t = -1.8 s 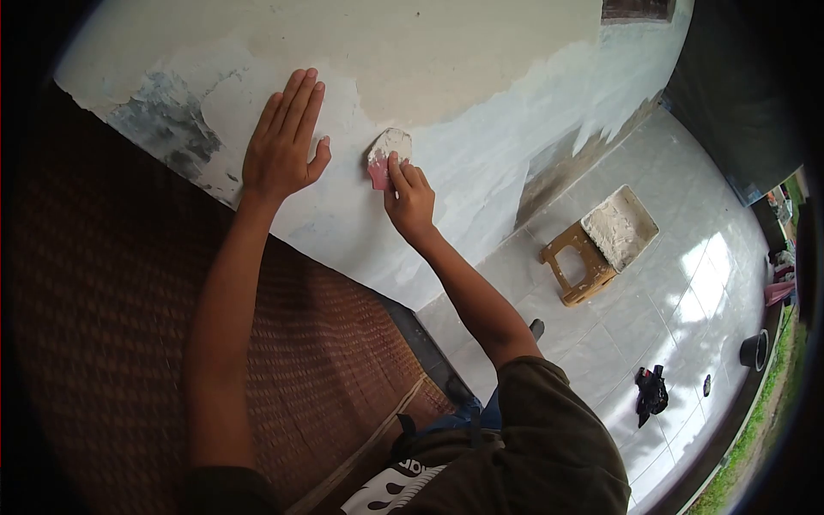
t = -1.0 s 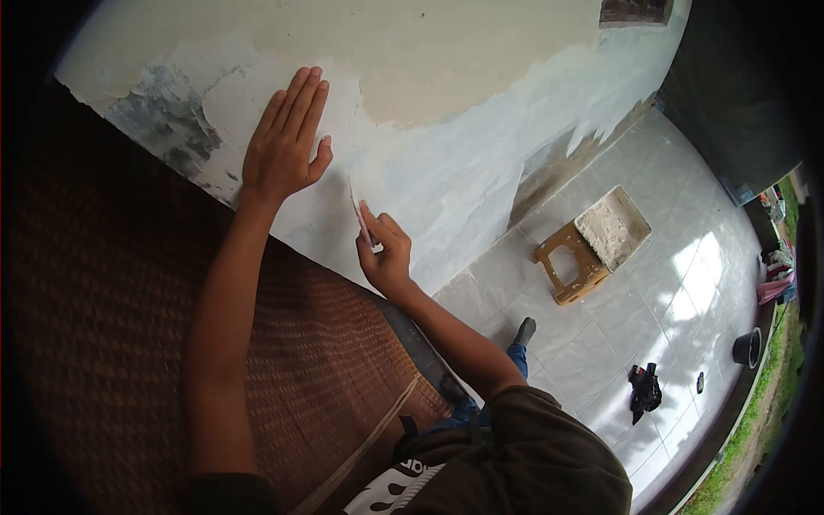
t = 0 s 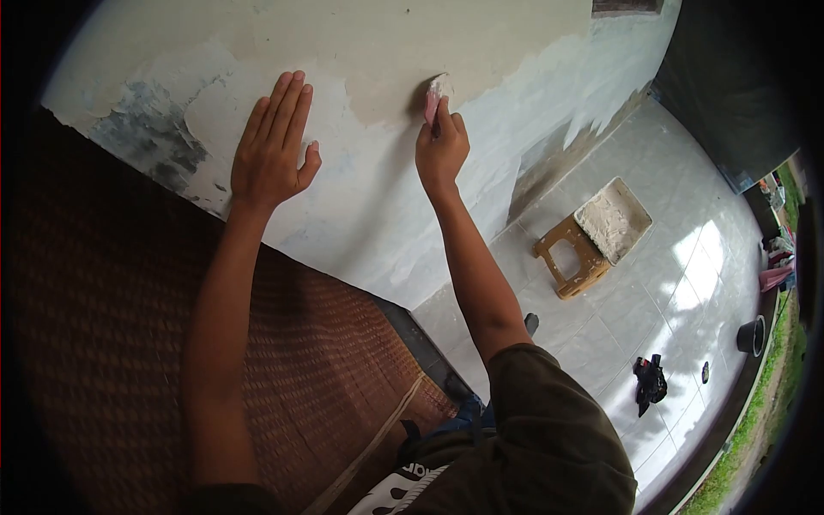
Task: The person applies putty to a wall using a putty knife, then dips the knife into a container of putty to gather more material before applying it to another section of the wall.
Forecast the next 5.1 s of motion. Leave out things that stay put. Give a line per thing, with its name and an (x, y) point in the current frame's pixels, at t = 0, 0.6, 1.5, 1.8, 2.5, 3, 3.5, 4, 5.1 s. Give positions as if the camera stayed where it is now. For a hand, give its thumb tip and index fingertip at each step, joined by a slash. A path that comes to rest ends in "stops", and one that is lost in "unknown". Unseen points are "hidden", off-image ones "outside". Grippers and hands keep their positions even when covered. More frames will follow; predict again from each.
pink plastic putty scraper: (435, 102) (427, 114) (340, 193) (412, 131) (431, 116) (438, 132) (401, 165) (366, 199) (387, 144)
right hand: (428, 129)/(443, 98) (417, 135)/(431, 102) (346, 216)/(349, 180) (408, 152)/(415, 118) (420, 144)/(433, 114) (423, 152)/(436, 121) (392, 189)/(401, 152) (371, 218)/(374, 184) (380, 171)/(395, 139)

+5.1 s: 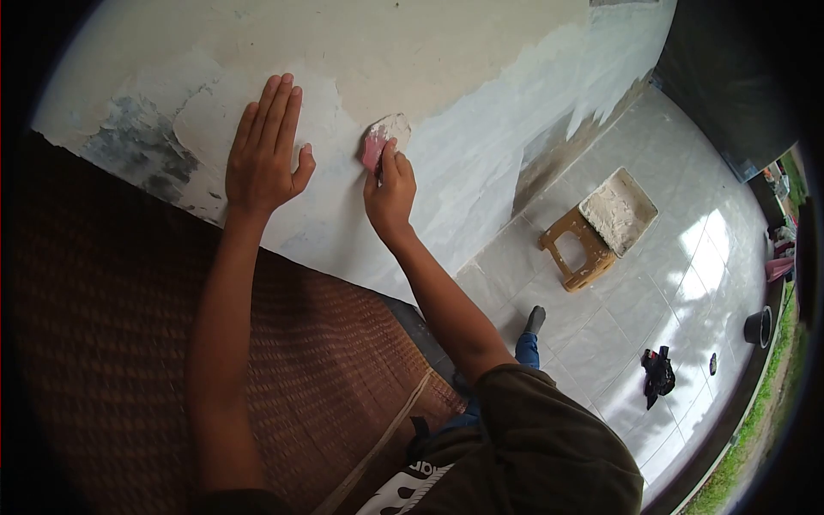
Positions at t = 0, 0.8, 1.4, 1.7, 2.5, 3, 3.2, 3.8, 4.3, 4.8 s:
pink plastic putty scraper: (384, 142) (360, 183) (373, 176) (374, 151) (419, 221) (574, 194) (606, 203) (637, 226) (610, 216) (605, 216)
right hand: (378, 170)/(391, 136) (363, 211)/(370, 173) (369, 202)/(377, 164) (367, 187)/(379, 150) (430, 235)/(420, 228) (587, 202)/(576, 195) (614, 211)/(607, 206) (641, 229)/(639, 227) (617, 219)/(616, 216) (611, 217)/(610, 214)

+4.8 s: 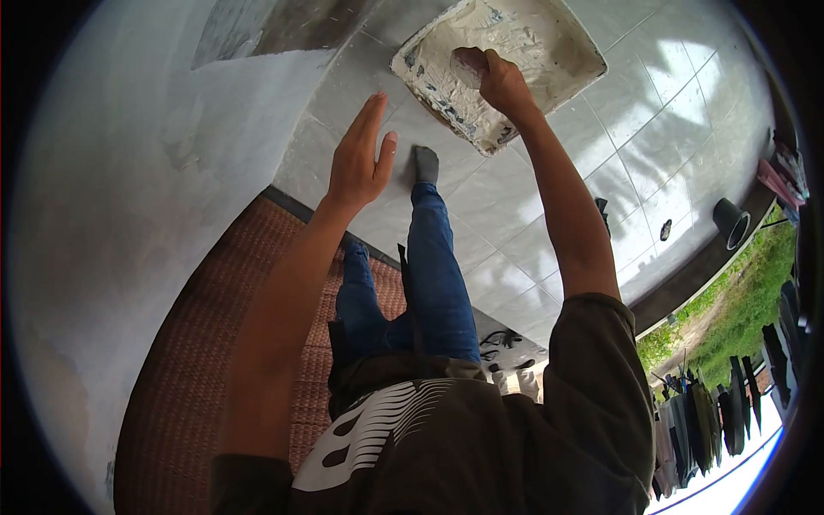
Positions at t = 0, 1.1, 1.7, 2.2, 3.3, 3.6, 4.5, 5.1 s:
pink plastic putty scraper: (470, 67) (457, 78) (384, 81) (183, 363) (108, 467) (89, 443) (86, 442) (100, 465)
left hand: (392, 135)/(382, 97) (379, 161)/(366, 125) (284, 206)/(261, 168) (172, 371)/(135, 355) (109, 461)/(100, 476) (105, 452)/(98, 471) stops
right hand: (486, 70)/(485, 62) (463, 85)/(460, 72) (398, 86)/(376, 71) (198, 374)/(168, 352) (113, 454)/(113, 478) (92, 432)/(92, 452) (94, 428)/(91, 451) (104, 451)/(103, 476)

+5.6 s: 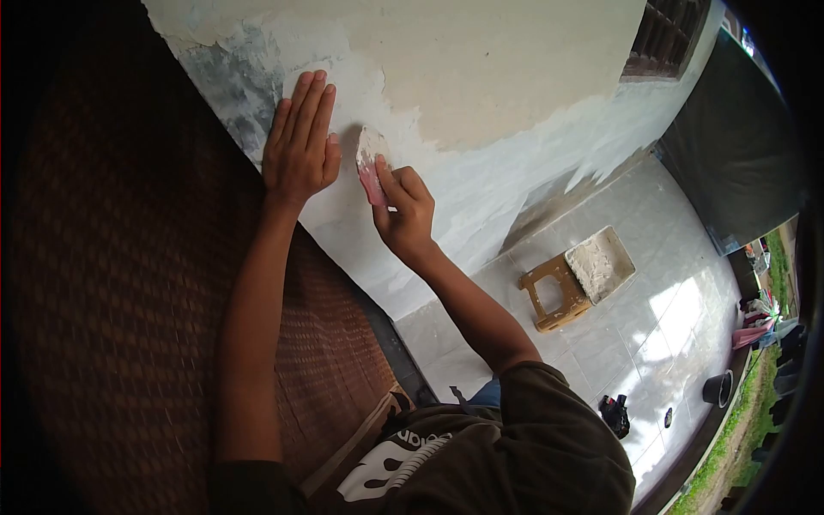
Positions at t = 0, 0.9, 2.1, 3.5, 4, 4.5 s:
pink plastic putty scraper: (373, 165) (411, 92) (400, 98) (375, 160) (383, 113) (451, 217)
right hand: (382, 190)/(380, 150) (408, 126)/(416, 88) (402, 134)/(407, 97) (381, 186)/(380, 154) (390, 145)/(385, 109) (460, 223)/(446, 227)

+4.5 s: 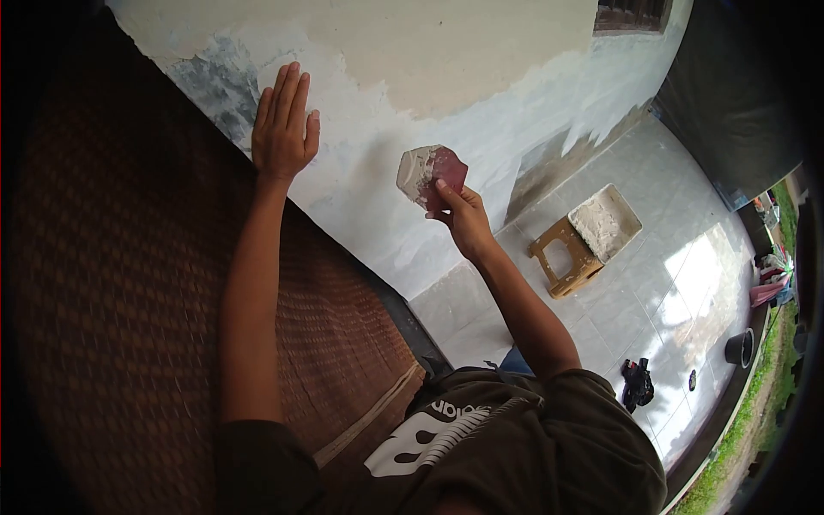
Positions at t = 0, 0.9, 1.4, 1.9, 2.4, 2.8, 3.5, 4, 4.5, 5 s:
pink plastic putty scraper: (431, 178) (590, 223) (622, 247) (604, 240) (602, 244) (594, 247) (586, 209) (547, 212) (460, 152) (382, 114)
left hand: (313, 110)/(307, 72) (539, 185)/(541, 167) (582, 214)/(584, 201) (585, 223)/(583, 212) (584, 229)/(583, 220) (581, 230)/(580, 220) (554, 205)/(552, 191) (484, 203)/(482, 179) (347, 152)/(346, 114) (315, 113)/(318, 75)
right hand: (440, 183)/(427, 188) (595, 225)/(589, 220) (623, 248)/(625, 247) (611, 240)/(612, 237) (607, 243)/(608, 241) (596, 248)/(594, 244) (591, 208)/(582, 205) (555, 214)/(545, 202) (463, 172)/(462, 152) (398, 134)/(384, 111)

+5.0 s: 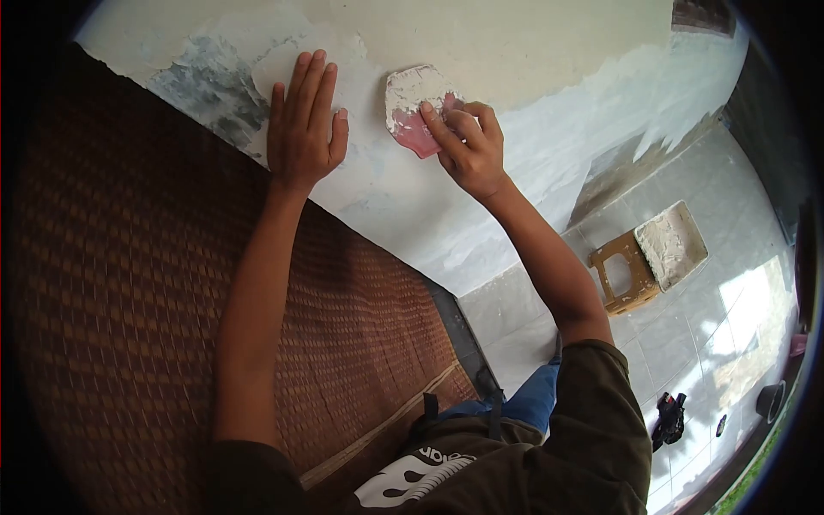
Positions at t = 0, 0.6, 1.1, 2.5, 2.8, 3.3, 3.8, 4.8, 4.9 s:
pink plastic putty scraper: (420, 109) (442, 137) (410, 106) (427, 104) (410, 147) (418, 110) (409, 171) (416, 128) (410, 140)
right hand: (442, 134)/(421, 107) (457, 157)/(442, 133) (428, 130)/(410, 103) (442, 139)/(428, 102) (423, 174)/(411, 144) (437, 139)/(417, 104) (431, 197)/(408, 159) (434, 154)/(418, 123) (426, 162)/(411, 134)

